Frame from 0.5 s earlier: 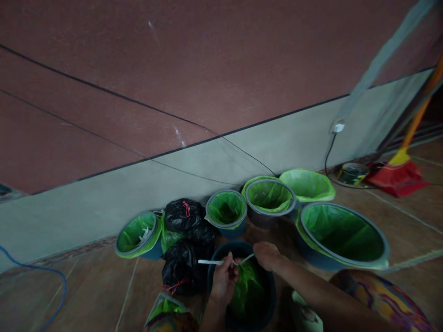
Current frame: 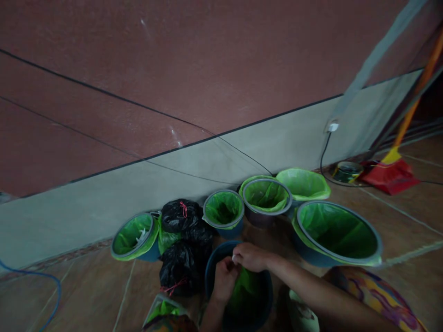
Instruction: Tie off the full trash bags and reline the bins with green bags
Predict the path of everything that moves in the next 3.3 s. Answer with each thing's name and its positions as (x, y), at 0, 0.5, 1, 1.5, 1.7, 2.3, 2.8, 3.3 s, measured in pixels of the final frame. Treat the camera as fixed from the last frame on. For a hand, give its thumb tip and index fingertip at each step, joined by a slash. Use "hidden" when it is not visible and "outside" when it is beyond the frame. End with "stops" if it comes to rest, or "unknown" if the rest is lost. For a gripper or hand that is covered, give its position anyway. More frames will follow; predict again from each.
green trash bag with white drawstring: (245, 290) (245, 287) (242, 281) stops
left hand: (242, 265)/(241, 265) (237, 259)/(239, 264) (237, 262)/(234, 267) (235, 268)/(233, 268) (234, 267)/(233, 269) (235, 269)/(238, 266) stops
right hand: (235, 259)/(236, 269) (242, 263)/(235, 265) (241, 260)/(238, 264) (243, 265)/(240, 271) (245, 264)/(240, 265) (241, 262)/(236, 266) stops

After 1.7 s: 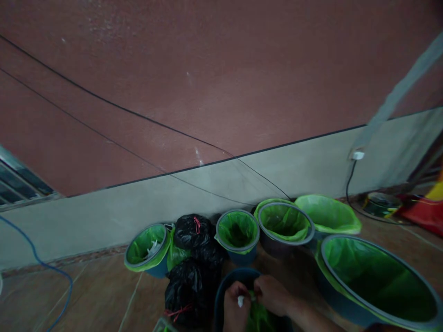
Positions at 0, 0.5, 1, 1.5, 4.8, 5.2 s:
green trash bag with white drawstring: (258, 318) (261, 322) (257, 323) (257, 320) (255, 327) outside
left hand: (250, 299)/(248, 301) (251, 302)/(254, 299) (247, 300)/(252, 297) (247, 301)/(253, 299) (244, 293)/(243, 289) (240, 293)/(239, 287)
right hand: (262, 299)/(256, 299) (257, 295)/(252, 299) (258, 302)/(254, 310) (257, 298)/(255, 306) (261, 288)/(259, 295) (263, 294)/(252, 284)

